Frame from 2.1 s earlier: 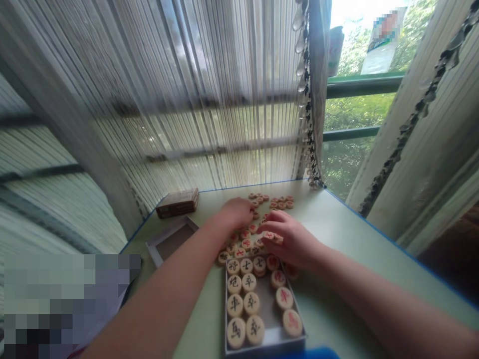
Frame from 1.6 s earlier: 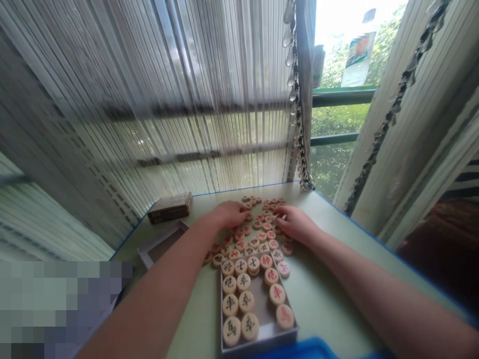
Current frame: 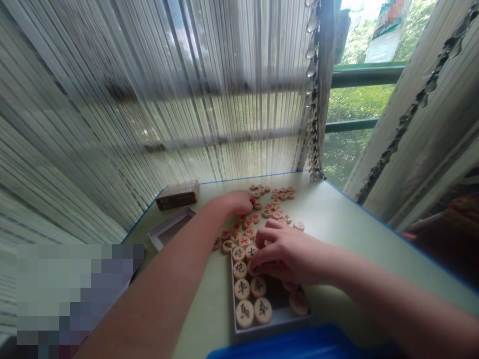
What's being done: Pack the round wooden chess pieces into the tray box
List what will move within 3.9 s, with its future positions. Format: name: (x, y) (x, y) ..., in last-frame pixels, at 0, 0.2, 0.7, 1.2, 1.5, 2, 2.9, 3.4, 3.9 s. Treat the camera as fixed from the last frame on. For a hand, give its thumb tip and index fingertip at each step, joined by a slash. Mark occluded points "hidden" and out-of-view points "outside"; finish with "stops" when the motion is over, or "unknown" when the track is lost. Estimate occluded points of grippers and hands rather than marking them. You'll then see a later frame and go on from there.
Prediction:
left hand: (248, 210)/(256, 208) (247, 210)/(255, 208) (250, 210)/(256, 207) (251, 210)/(256, 207) (250, 210)/(256, 208) (254, 206)/(255, 202) (249, 191)/(247, 181) (252, 191)/(252, 186) (254, 194)/(252, 194)
right hand: (261, 273)/(251, 273) (260, 271)/(250, 271) (258, 269)/(250, 268) (262, 271)/(252, 272) (270, 262)/(254, 266) (286, 207)/(281, 202) (290, 194)/(285, 192) (285, 194)/(287, 183) (290, 188)/(287, 190)

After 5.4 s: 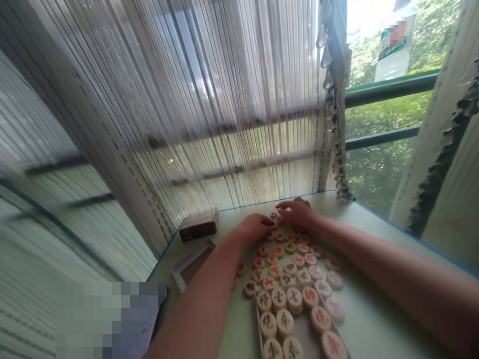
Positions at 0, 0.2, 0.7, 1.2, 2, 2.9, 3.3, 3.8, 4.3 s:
left hand: (273, 230)/(274, 225) (272, 228)/(270, 227) (267, 230)/(273, 231) (271, 223)/(273, 220) (263, 236)/(264, 230) (256, 239)/(262, 233) (256, 229)/(259, 221) (257, 229)/(259, 223) (260, 226)/(258, 223)
right hand: (278, 211)/(276, 208) (273, 215)/(270, 211) (276, 217)/(277, 209) (276, 223)/(271, 219) (285, 218)/(282, 218) (278, 233)/(269, 232) (271, 221)/(268, 220) (293, 259)/(288, 257) (307, 226)/(307, 208)

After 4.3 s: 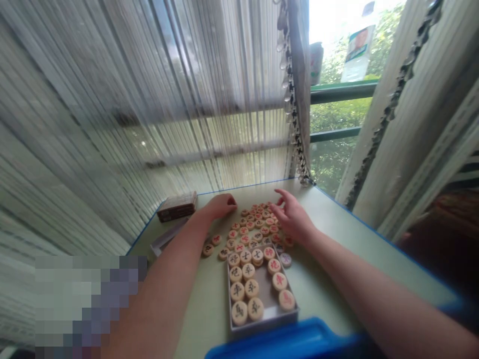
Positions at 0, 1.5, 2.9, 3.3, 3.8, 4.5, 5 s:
round wooden chess piece: hidden (249, 237) (272, 279) (270, 296) (266, 291) (263, 284) (263, 281)
left hand: (235, 209)/(234, 208) (247, 248)/(248, 219) (236, 233)/(241, 231) (237, 233)/(242, 231) (239, 233)/(243, 232) (241, 237)/(245, 236) (240, 237)/(244, 236)
right hand: (272, 207)/(275, 193) (257, 244)/(249, 236) (273, 286)/(268, 285) (266, 294)/(268, 304) (268, 290)/(266, 298) (264, 280)/(259, 280) (269, 284)/(262, 284)

